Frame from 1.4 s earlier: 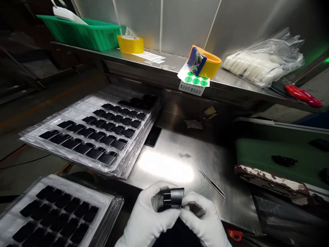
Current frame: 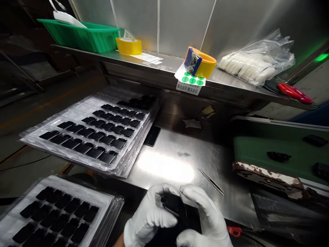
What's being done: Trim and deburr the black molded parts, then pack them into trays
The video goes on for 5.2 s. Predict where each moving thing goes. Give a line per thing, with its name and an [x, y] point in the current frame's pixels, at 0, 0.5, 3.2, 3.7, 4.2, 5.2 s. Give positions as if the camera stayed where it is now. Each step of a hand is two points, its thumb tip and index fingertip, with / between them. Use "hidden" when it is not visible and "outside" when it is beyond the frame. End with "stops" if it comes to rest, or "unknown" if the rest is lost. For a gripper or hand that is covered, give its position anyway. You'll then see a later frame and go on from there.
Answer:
black molded connector housing: [176, 207] [179, 219] hidden hidden hidden hidden
black molded connector housing: [279, 156] [279, 156] [279, 156] [279, 156] [279, 156] [200, 181]
black molded connector housing: [315, 141] [315, 141] [315, 141] [315, 141] [309, 132] [184, 175]
left hand: [182, 235]/[180, 205] [187, 240]/[182, 220] unknown
right hand: [178, 241]/[187, 191] outside/[185, 209] unknown

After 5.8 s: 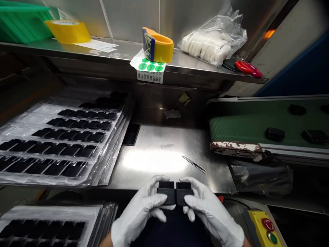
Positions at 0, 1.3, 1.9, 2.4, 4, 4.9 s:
black molded connector housing: [184, 193] [199, 213] [199, 172] [182, 162] [171, 174] [173, 201]
black molded connector housing: [167, 193] [167, 213] [155, 167] [161, 157] hidden hidden
left hand: [169, 196]/[168, 181] [176, 209]/[170, 183] [165, 179]/[162, 158] [167, 162]/[168, 156] [147, 191]/[148, 191] [176, 207]/[179, 190]
right hand: [184, 198]/[181, 182] [193, 211]/[197, 178] [183, 178]/[185, 163] [173, 164]/[172, 155] [171, 173]/[170, 171] [175, 208]/[179, 193]

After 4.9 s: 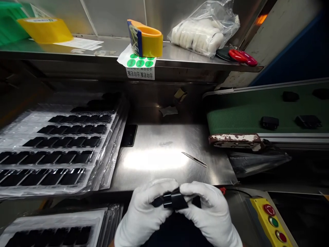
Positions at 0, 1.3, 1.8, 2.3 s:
black molded connector housing: [175, 200] hidden hidden outside
left hand: [178, 206]/[180, 189] [176, 166]/[174, 165] unknown
right hand: [177, 207]/[180, 192] [182, 187]/[185, 191] unknown

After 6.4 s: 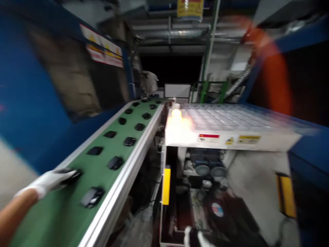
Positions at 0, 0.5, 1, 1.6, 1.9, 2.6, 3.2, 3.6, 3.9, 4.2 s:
black molded connector housing: [194, 238] [183, 206] hidden hidden hidden hidden hidden hidden hidden hidden
right hand: [201, 212]/[191, 206] [186, 210]/[178, 199] unknown

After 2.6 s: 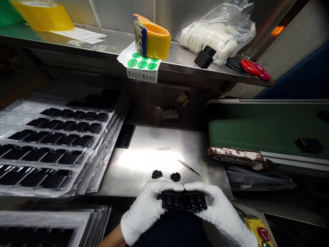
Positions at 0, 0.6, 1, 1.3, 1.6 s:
black molded connector housing: [171, 200] [168, 213] [164, 215] [155, 216] [154, 208]
black molded connector housing: [195, 201] [195, 211] [195, 216] [203, 218] [207, 208]
left hand: [182, 208]/[186, 194] [176, 217]/[180, 197] [169, 215]/[162, 217] [179, 227]/[156, 200] [161, 223]/[155, 195]
right hand: [187, 210]/[184, 189] [192, 209]/[189, 188] [189, 220]/[189, 216] [201, 230]/[201, 203] [200, 231]/[194, 194]

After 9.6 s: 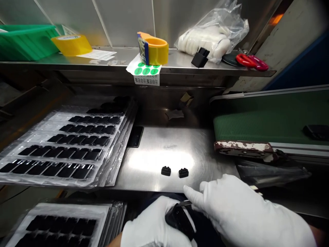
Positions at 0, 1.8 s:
slim metal trimming knife: [188, 203] [211, 161]
right hand: [216, 202]/[193, 199] [215, 171]/[208, 162]

